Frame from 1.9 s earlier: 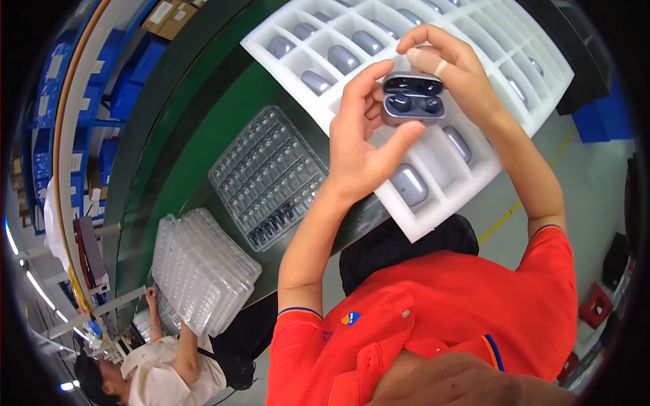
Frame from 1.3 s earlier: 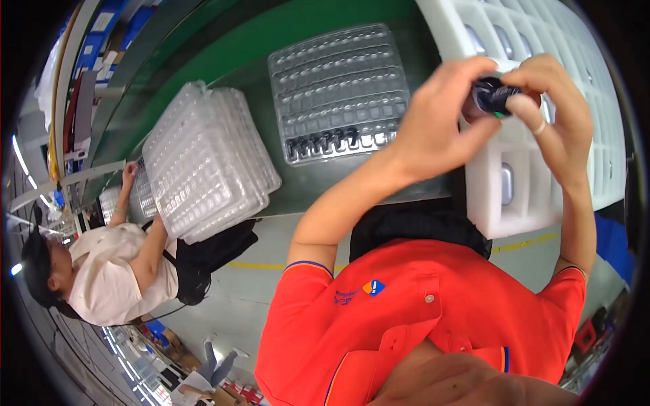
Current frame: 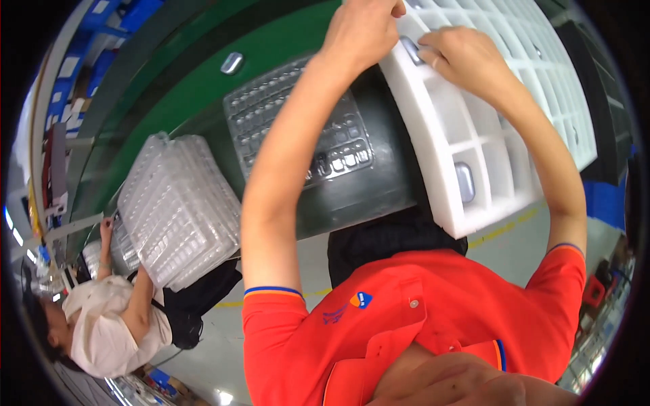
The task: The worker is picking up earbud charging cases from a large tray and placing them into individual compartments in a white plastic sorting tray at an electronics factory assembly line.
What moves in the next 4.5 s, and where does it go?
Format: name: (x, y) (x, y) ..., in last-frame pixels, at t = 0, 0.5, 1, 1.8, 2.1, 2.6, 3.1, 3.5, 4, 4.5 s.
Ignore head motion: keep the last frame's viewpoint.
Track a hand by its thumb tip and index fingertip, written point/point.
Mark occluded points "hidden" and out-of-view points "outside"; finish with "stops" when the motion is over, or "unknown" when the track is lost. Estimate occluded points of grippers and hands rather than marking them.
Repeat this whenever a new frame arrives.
gray earbud charging case: (411, 51) (410, 44) (447, 52) (425, 104) (427, 96) (261, 30) (216, 65) (173, 110) stops
gray earbud charging case: (464, 183) (464, 183) (464, 183) (464, 183) (464, 183) (464, 183) (464, 183) (464, 183) (465, 179) (482, 181)
dark earbud: hidden hidden hidden (434, 119) (442, 105) (367, 70) (330, 157) (338, 158) stops
left hand: (389, 13)/(393, 12) (396, 29)/(383, 2) (440, 76)/(423, 51) (408, 114)/(394, 78) (421, 129)/(398, 91) (270, 33)/(250, 30) (252, 41)/(230, 32) (322, 151)/(320, 140) (356, 148)/(352, 128) (447, 172)/(447, 148)
right hand: (429, 52)/(430, 43) (422, 56)/(427, 43) (460, 72)/(442, 55) (437, 90)/(427, 54) (423, 118)/(432, 91) (382, 72)/(380, 60) (344, 154)/(342, 146) (347, 128)/(332, 124) (473, 194)/(469, 166) (477, 192)/(484, 183)

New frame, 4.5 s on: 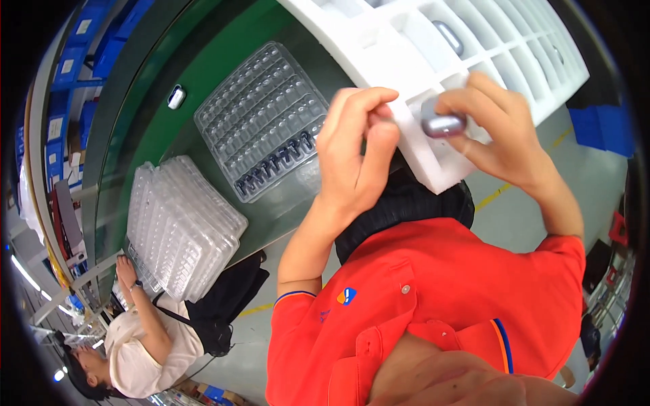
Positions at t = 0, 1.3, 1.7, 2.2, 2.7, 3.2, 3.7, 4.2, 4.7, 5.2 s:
gray earbud charging case: (444, 120) hidden (208, 56) (200, 66) (185, 89) stops
gray earbud charging case: hidden hidden hidden hidden hidden (494, 78) (500, 103) (513, 121) (385, 132) (300, 149)
dark earbud: hidden hidden hidden hidden hidden hidden hidden hidden (421, 134) (339, 125)
left hand: (397, 122)/(391, 96) (211, 48)/(189, 46) (210, 58)/(197, 53) (283, 136)/(276, 129) (276, 156)/(276, 145) (267, 158)/(267, 155) (360, 125)/(363, 114) (428, 78)/(449, 84) (405, 160)/(358, 90) (353, 143)/(314, 107)
right hand: (448, 135)/(451, 123) (320, 115)/(311, 111) (319, 129)/(313, 131) (319, 98)/(306, 99) (513, 79)/(508, 69) (500, 100)/(493, 81) (499, 110)/(490, 91) (508, 124)/(491, 93) (406, 99)/(384, 70) (352, 115)/(346, 98)

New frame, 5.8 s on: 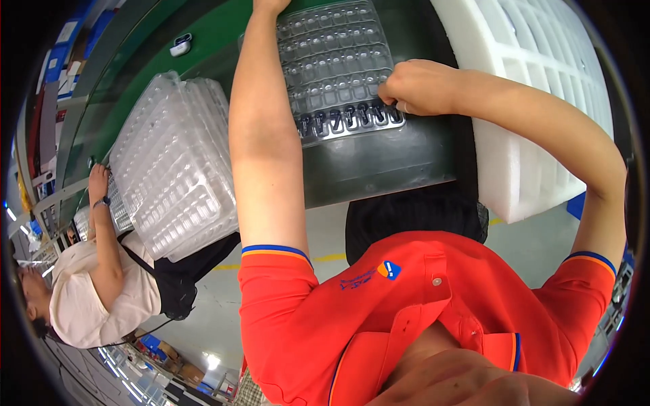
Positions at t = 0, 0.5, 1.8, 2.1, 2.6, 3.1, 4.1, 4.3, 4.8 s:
gray earbud charging case: (248, 58) (162, 54) stops
gray earbud charging case: hidden hidden hidden (569, 145) (569, 130) (540, 119) hidden hidden outside
dark earbud: (392, 110) (437, 140) stops
dark earbud: hidden hidden hidden hidden hidden (528, 121) (304, 132) (302, 132) (324, 140)
left hand: outside (295, 2)/outside (551, 146)/(551, 137) (555, 150)/(550, 141) (542, 82)/(539, 68) (497, 129)/(504, 60) outside outside outside
right hand: (405, 104)/(396, 101) (415, 82)/(402, 71) (542, 144)/(543, 119) (564, 167)/(559, 138) (548, 142)/(557, 136) (517, 127)/(537, 103) (315, 131)/(305, 123) (315, 134)/(303, 123) (436, 197)/(430, 191)

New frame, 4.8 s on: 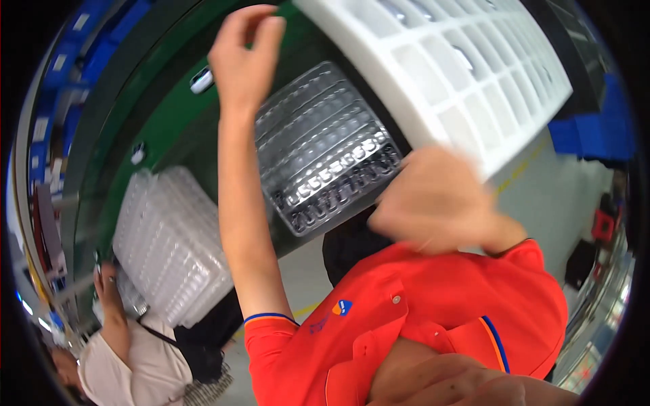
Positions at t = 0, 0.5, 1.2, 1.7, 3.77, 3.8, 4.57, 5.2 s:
gray earbud charging case: (463, 59) (456, 58) (418, 137) (408, 164) (153, 139) stops
gray earbud charging case: (386, 4) (386, 4) hidden hidden (437, 63) (448, 87) (340, 208) (268, 124)
dark earbud: hidden hidden hidden (415, 158) hidden hidden (290, 197) (290, 197)
dark earbud: hidden hidden hidden hidden hidden hidden (364, 201) (308, 182)
left hand: (274, 20)/(269, 12) (450, 30)/(448, 24) (414, 153)/(386, 100) (404, 177)/(408, 134) (386, 27)/(403, 30) (406, 51)/(427, 52) (366, 217)/(340, 196) (233, 72)/(209, 61)
right hand: (394, 216)/(384, 214) (467, 67)/(466, 57) (430, 157)/(406, 102) (408, 179)/(410, 153) (439, 59)/(430, 33) (446, 84)/(433, 56) (364, 210)/(365, 192) (317, 178)/(309, 170)

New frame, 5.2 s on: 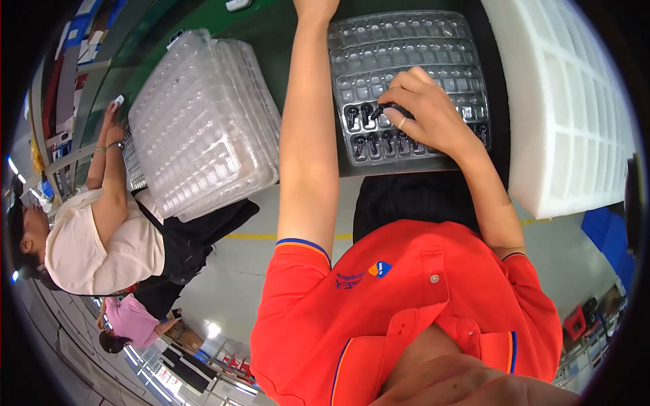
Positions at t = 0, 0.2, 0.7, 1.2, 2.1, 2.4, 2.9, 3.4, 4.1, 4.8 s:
gray earbud charging case: (297, 4) outside outside stops
gray earbud charging case: hidden hidden hidden hidden (624, 198) (624, 198) (505, 167) (371, 46) outside outside
dark earbud: (380, 111) (365, 117) hidden hidden hidden hidden (379, 114) stops
dark earbud: hidden hidden hidden hidden hidden (559, 163) (458, 163) (395, 110) hidden hidden
left hand: outside outside outside (551, 38)/(545, 31) (555, 168)/(561, 110) (540, 153)/(545, 106) (440, 171)/(467, 130) outside unknown
right hand: (392, 111)/(388, 100) (376, 116)/(370, 105) (403, 117)/(388, 104) (571, 157)/(575, 141) (557, 148)/(556, 90) (573, 144)/(564, 83) (459, 169)/(464, 154) (404, 108)/(396, 98) (462, 221)/(460, 211) (578, 122)/(580, 110)

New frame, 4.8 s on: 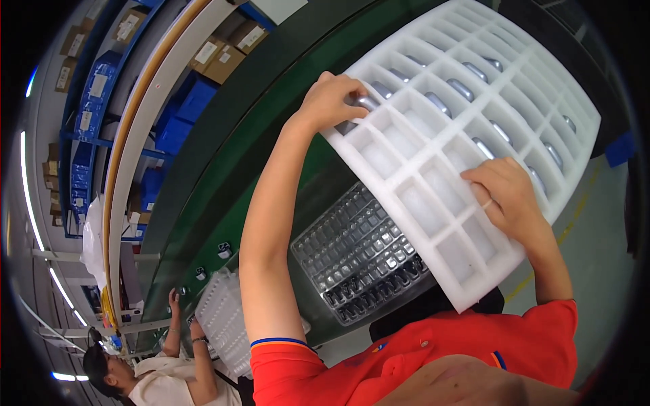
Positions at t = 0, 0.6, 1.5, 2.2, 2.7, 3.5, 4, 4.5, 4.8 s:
gray earbud charging case: (366, 101) (402, 286) (334, 314) (279, 298) (242, 285) stops
gray earbud charging case: (344, 127) (344, 127) (344, 127) (344, 127) (344, 127) hidden hidden (431, 278) (382, 312)
dark earbud: hidden hidden (379, 292) (362, 273) hidden hidden hidden hidden hidden
left hand: (356, 120)/(358, 99) (418, 281)/(404, 242) (388, 297)/(371, 283) (276, 185)/(257, 176) (300, 111)/(297, 103) (352, 122)/(341, 107) (337, 107)/(331, 97) (434, 285)/(406, 241) (405, 298)/(376, 276)
right hand: (480, 186)/(473, 176) (428, 267)/(411, 225) (383, 296)/(382, 285) (369, 267)/(359, 263) (381, 273)/(368, 270) (403, 329)/(391, 331) (439, 259)/(431, 250) (437, 243)/(432, 246) (391, 307)/(396, 294)

